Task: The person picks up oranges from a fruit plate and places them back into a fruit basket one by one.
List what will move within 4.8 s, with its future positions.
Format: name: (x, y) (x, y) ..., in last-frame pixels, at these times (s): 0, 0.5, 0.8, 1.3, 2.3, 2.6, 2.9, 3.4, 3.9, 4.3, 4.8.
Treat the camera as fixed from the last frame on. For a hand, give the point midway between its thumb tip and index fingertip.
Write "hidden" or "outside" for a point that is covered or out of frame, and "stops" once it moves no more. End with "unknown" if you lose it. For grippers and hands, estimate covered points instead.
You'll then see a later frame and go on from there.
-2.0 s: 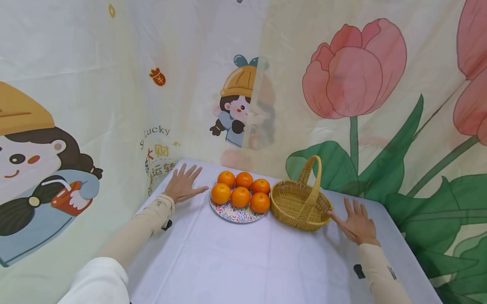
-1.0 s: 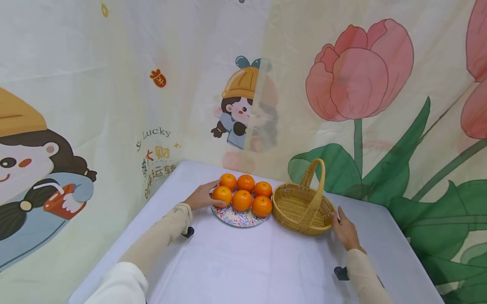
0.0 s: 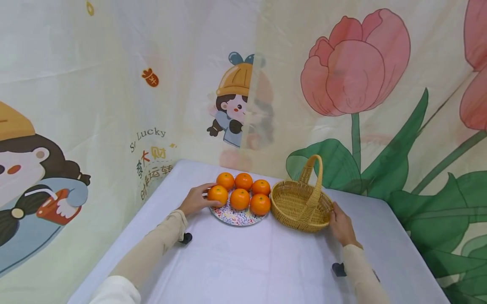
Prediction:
orange: (218, 196) (219, 197) (218, 186) (252, 176) (293, 176) (306, 179) (314, 185) (320, 194) (320, 200) stops
left hand: (216, 194) (217, 195) (217, 185) (251, 174) (294, 175) (306, 178) (313, 182) (319, 193) (319, 197) stops

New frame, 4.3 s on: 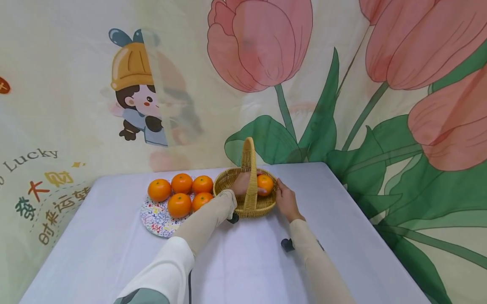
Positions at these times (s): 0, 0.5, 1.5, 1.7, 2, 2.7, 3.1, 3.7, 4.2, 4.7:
orange: (180, 205) (180, 205) (180, 205) (180, 205) (180, 205) (180, 205) (179, 205) (179, 204) (176, 200) (183, 188)
left hand: (262, 181) (263, 181) (227, 169) (212, 172) (194, 177) (181, 194) (179, 201) (180, 203) (177, 199) (184, 187)

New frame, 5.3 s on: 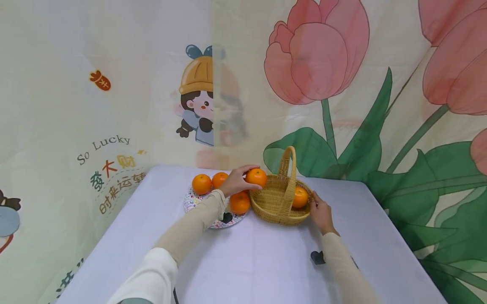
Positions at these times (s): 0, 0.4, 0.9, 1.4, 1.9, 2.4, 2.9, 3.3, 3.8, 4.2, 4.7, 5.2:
orange: (256, 178) (268, 183) (273, 183) (276, 187) (278, 191) stops
left hand: (259, 177) (271, 182) (276, 184) (279, 188) (279, 192) (279, 192) (280, 193) (280, 193) (282, 187) (268, 178) (245, 184) (242, 194)

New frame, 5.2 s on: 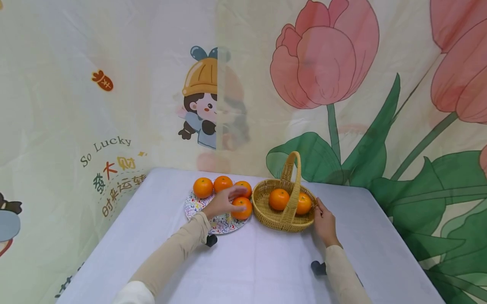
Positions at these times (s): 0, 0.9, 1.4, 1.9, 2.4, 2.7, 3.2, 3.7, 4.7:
orange: (241, 209) (241, 210) (239, 207) (248, 196) (273, 194) (282, 196) (288, 201) (294, 207) (291, 211)
left hand: (245, 199) (244, 209) (242, 205) (253, 196) (277, 192) (288, 196) (291, 200) (299, 206) (295, 212)

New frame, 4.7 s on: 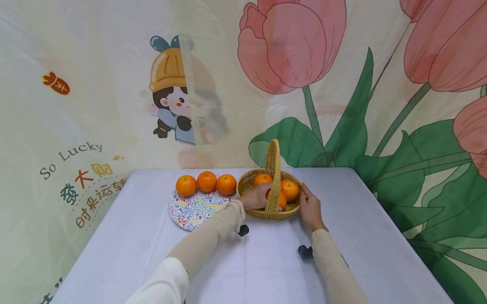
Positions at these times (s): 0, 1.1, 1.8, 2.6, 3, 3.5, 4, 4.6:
left hand: (279, 202) (277, 200) (272, 193) (222, 175) (198, 172) (188, 177) (187, 182) (185, 183)

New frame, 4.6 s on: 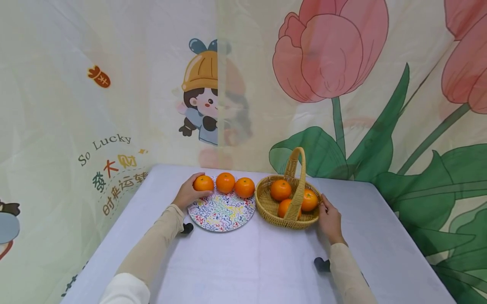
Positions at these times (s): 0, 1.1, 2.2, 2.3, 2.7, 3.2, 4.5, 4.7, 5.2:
orange: (203, 185) (221, 175) (265, 184) (266, 185) (269, 189) (270, 192) (272, 198) stops
left hand: (205, 182) (224, 172) (268, 183) (269, 184) (272, 188) (273, 192) (275, 198) stops

